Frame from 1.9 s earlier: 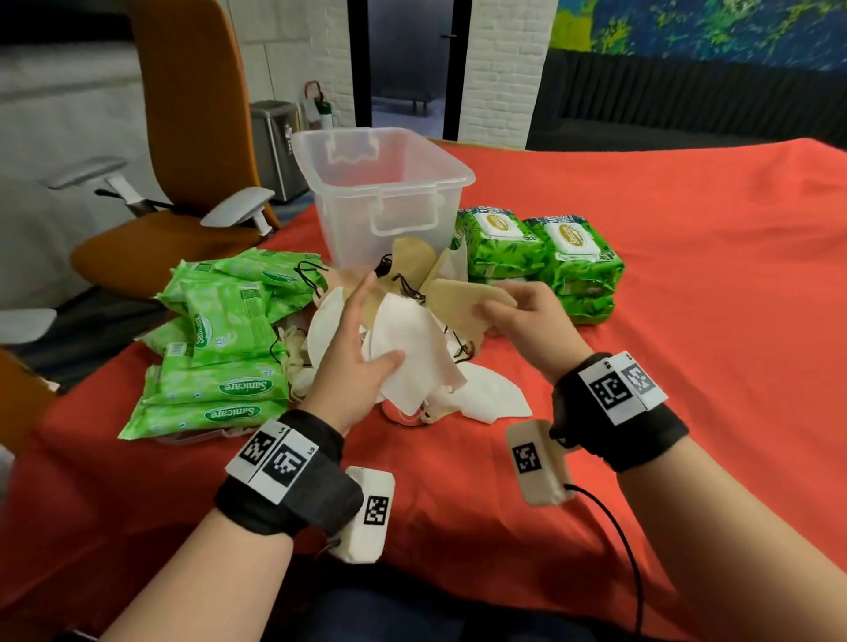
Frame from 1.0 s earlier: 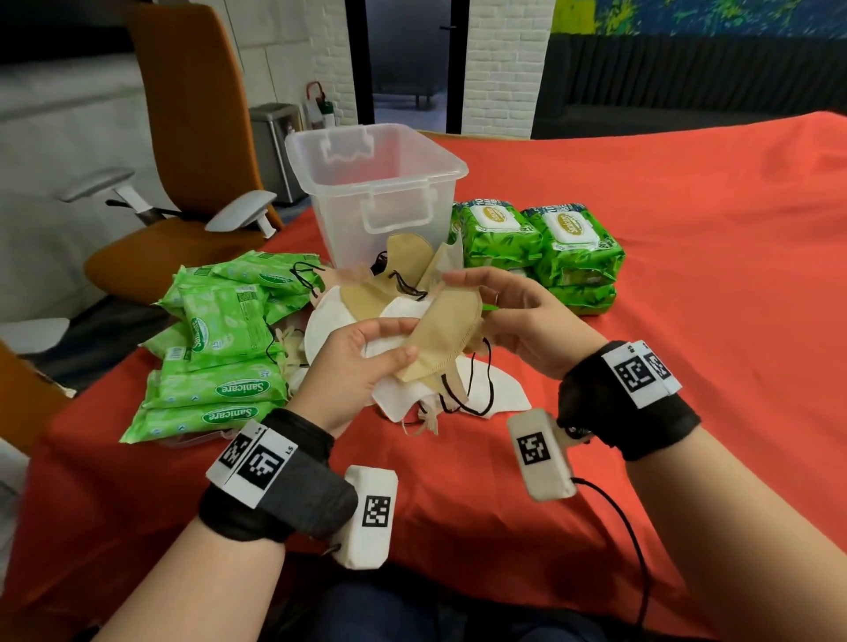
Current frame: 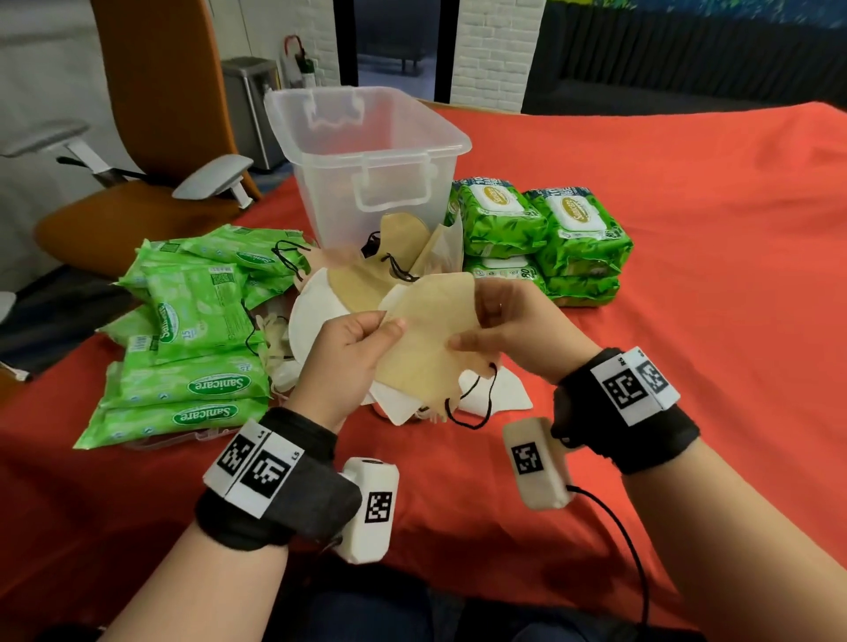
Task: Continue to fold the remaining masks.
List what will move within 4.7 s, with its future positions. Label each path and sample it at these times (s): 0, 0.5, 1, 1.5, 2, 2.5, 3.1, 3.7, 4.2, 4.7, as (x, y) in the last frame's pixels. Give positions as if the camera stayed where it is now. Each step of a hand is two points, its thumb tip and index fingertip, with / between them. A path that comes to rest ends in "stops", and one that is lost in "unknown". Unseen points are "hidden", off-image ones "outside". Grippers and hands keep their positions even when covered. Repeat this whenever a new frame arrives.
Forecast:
stack of folded face masks: (397, 390) (399, 374) (393, 377) (407, 386) (419, 357) (419, 358) (412, 371) (421, 354) (402, 353) (398, 329)
tan mask with black loops: (430, 338) (422, 336) (399, 356) (427, 390) (427, 356) (430, 357) (418, 374) (428, 354) (406, 353) hidden
left hand: (403, 318)/(420, 325) (420, 317)/(422, 316) (385, 296)/(416, 316) (416, 330)/(424, 343) (423, 349)/(425, 321) (419, 348)/(393, 267) (413, 335)/(407, 279) (376, 331)/(409, 312) (390, 348)/(393, 291) (345, 292)/(404, 295)
right hand: (447, 345)/(443, 309) (447, 355)/(420, 340) (430, 359)/(413, 351) (411, 344)/(413, 326) (427, 322)/(461, 314) (422, 321)/(436, 289) (413, 324)/(412, 294) (433, 301)/(446, 274) (401, 335)/(407, 312) (389, 364)/(402, 354)

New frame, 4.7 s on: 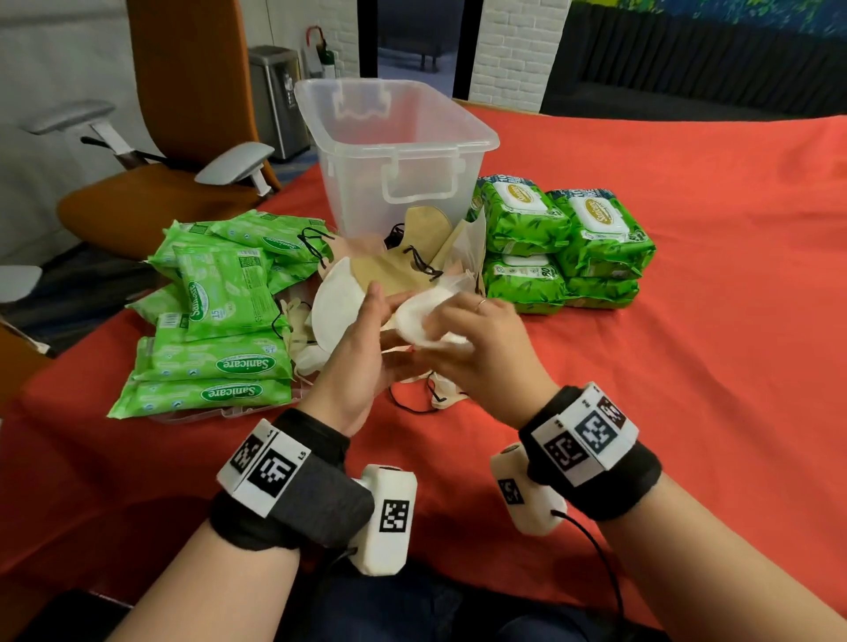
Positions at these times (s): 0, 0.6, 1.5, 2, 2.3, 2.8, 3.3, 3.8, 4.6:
stack of folded face masks: (426, 318) (394, 350) (359, 343) (364, 346) (367, 344) (391, 346) (410, 360) (415, 342) (411, 347)
white mask with white loops: (506, 384) (498, 382) (446, 296) (429, 284) (422, 265) (407, 335) (422, 364) (447, 329) (416, 339)
left hand: (378, 278)/(433, 284) (385, 347)/(398, 311) (353, 340)/(361, 301) (364, 344)/(374, 307) (376, 304)/(384, 304) (376, 319)/(396, 325) (404, 334)/(397, 287) (391, 306)/(425, 309) (405, 346)/(394, 279)
right hand: (414, 352)/(427, 343) (488, 384)/(496, 337) (463, 259)/(453, 252) (446, 308)/(454, 313) (443, 266)/(448, 270) (425, 322)/(405, 269) (406, 336)/(428, 320) (441, 302)/(459, 256) (416, 295)/(428, 277)

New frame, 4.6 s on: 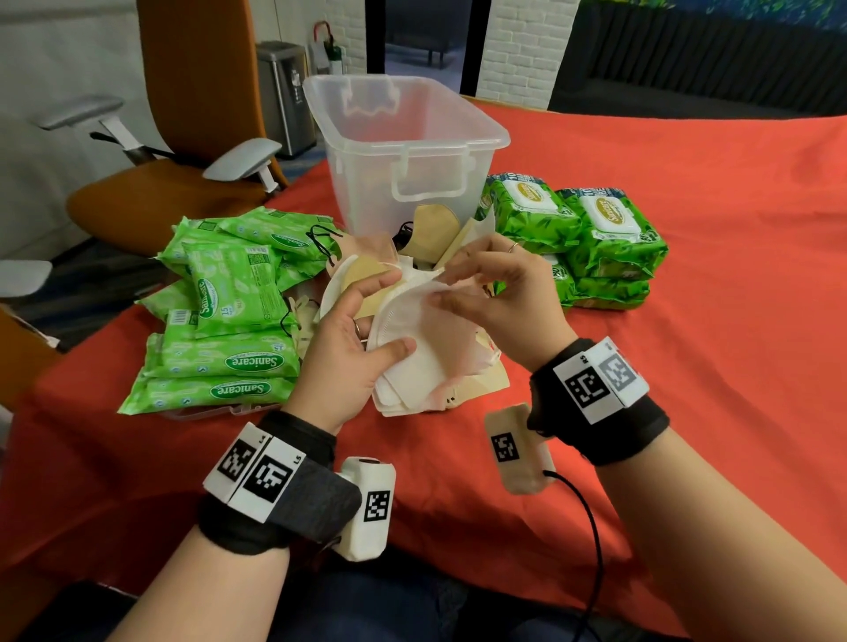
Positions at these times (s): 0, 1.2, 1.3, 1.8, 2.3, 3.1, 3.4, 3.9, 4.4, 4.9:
stack of folded face masks: (421, 347) (424, 352) (421, 352) (430, 351) (423, 344) (391, 321) (372, 328) (361, 339) (360, 341) (386, 338)
tan mask marked L: (479, 381) (479, 381) (479, 381) (479, 381) (479, 381) (479, 381) (479, 381) (463, 371) (459, 358) (433, 276)
left hand: (414, 346)/(404, 278) (409, 332)/(403, 280) (407, 330)/(397, 280) (421, 329)/(422, 300) (409, 331)/(401, 271) (366, 316)/(379, 295) (358, 320)/(353, 293) (354, 336)/(353, 302) (353, 340)/(354, 304) (386, 302)/(392, 300)
right hand: (427, 295)/(439, 277) (433, 295)/(438, 276) (432, 296)/(439, 290) (439, 291)/(463, 256) (442, 292)/(457, 298) (454, 340)/(457, 332) (473, 319)/(476, 313) (460, 366)/(489, 353) (448, 355)/(472, 340) (446, 276)/(449, 239)

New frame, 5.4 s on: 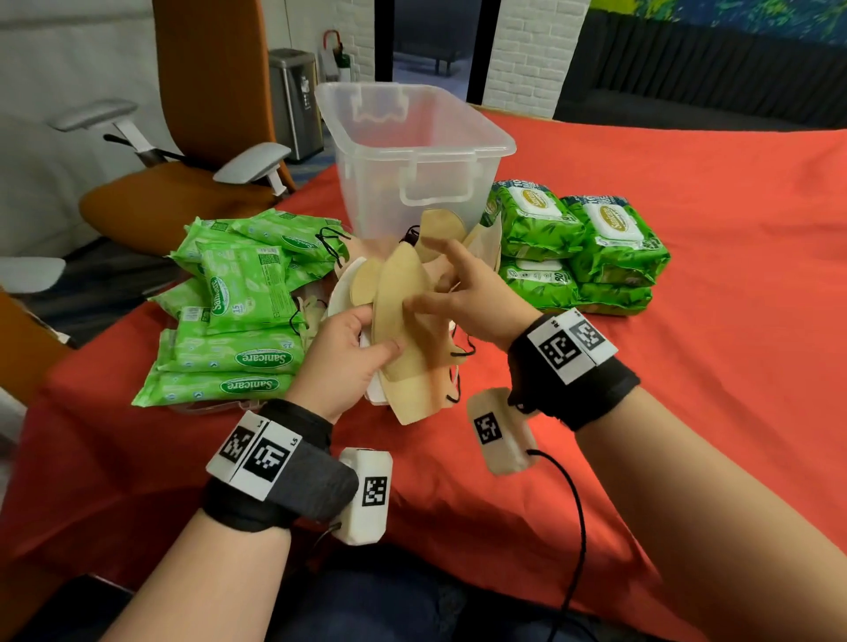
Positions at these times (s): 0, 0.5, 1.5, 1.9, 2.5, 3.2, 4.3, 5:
stack of folded face masks: (394, 351) (401, 344) (388, 329) (388, 328) (360, 317) (335, 322) (351, 329) (396, 356)
tan mask marked L: (410, 331) (422, 321) (392, 345) (381, 322) (348, 315) (312, 314) (328, 314) hidden
tan mask with white lining: (365, 281) (365, 281) hidden hidden hidden (377, 280) (420, 228) (391, 294)
left hand: (408, 344)/(412, 316) (402, 340)/(407, 304) (397, 331)/(385, 268) (382, 320)/(390, 286) (345, 327)/(352, 292) (325, 320)/(327, 290) (343, 302)/(350, 285) (383, 304)/(394, 296)
right hand: (408, 300)/(413, 248) (430, 267)/(450, 263) (397, 314)/(419, 301) (396, 296)/(420, 276) (412, 340)/(415, 327) (420, 276)/(371, 259) (459, 227)/(480, 225) (419, 295)/(395, 250)

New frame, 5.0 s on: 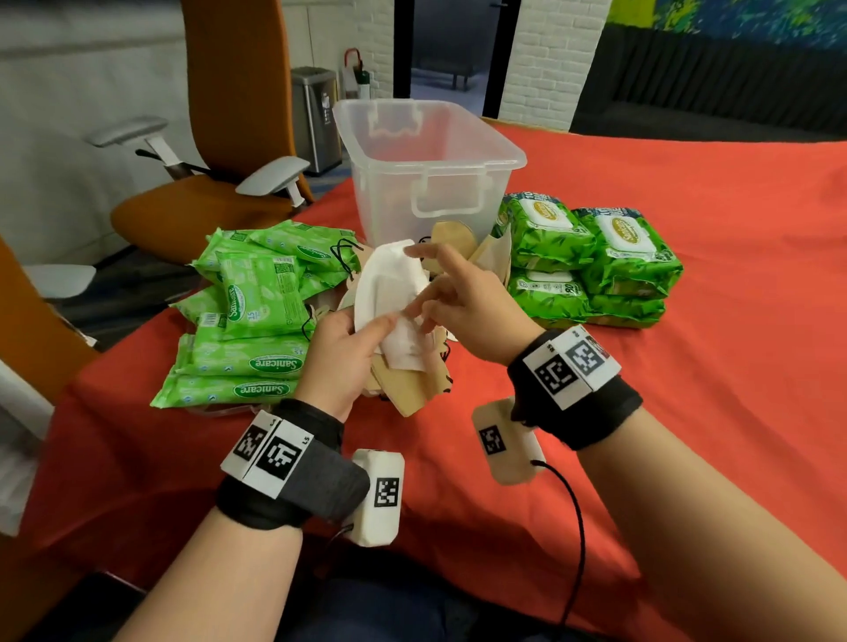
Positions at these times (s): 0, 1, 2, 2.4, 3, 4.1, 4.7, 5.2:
stack of folded face masks: (404, 364) (390, 357) (391, 367) (400, 366) (393, 349) (405, 347) (405, 354) (399, 329)
tan mask with white lining: (394, 302) (416, 296) (416, 291) (412, 307) (394, 313) (405, 343) (405, 352) (399, 326)
left hand: (392, 312)/(402, 305) (370, 323)/(381, 286) (381, 288)/(395, 315) (405, 295)/(411, 309) (390, 322)/(347, 246) (384, 304)/(395, 296) (397, 327)/(388, 287) (378, 340)/(390, 283)
right hand: (427, 305)/(404, 260) (452, 283)/(482, 259) (446, 245)/(460, 245) (417, 275)/(422, 233) (408, 267)/(420, 255) (396, 334)/(395, 266) (388, 330)/(425, 310) (397, 304)/(425, 280)

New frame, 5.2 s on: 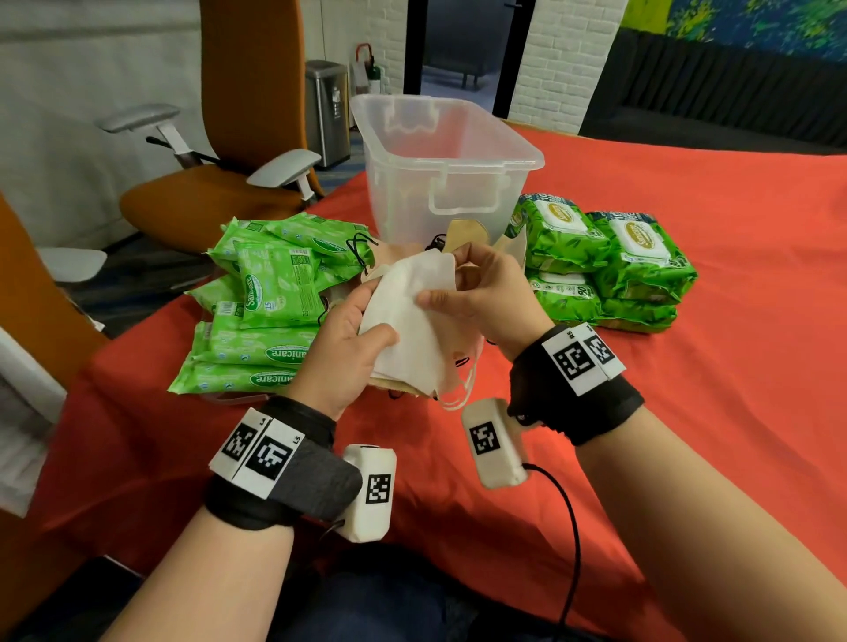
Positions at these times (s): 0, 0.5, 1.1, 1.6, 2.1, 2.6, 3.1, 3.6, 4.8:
stack of folded face masks: (418, 324) (420, 298) (419, 326) (388, 304) (391, 316) (398, 304) (399, 284) (414, 300) (397, 326)
beige mask with black loops: (511, 245) (511, 245) (511, 245) (511, 245) (511, 245) (495, 254) (440, 288) (434, 313) (413, 298)
left hand: (398, 334)/(412, 278) (354, 282)/(348, 258) (414, 343)/(428, 298) (380, 308)/(372, 286) (381, 315)/(391, 293) (384, 305)/(393, 275) (448, 289)/(440, 276) (424, 303)/(411, 258) (406, 312)/(404, 298)
right hand: (416, 300)/(445, 276) (431, 267)/(431, 275) (421, 328)/(428, 283) (460, 336)/(451, 290) (513, 277)/(532, 275) (519, 267)/(523, 283) (424, 293)/(435, 302) (412, 315)/(422, 281) (419, 298)/(407, 274)

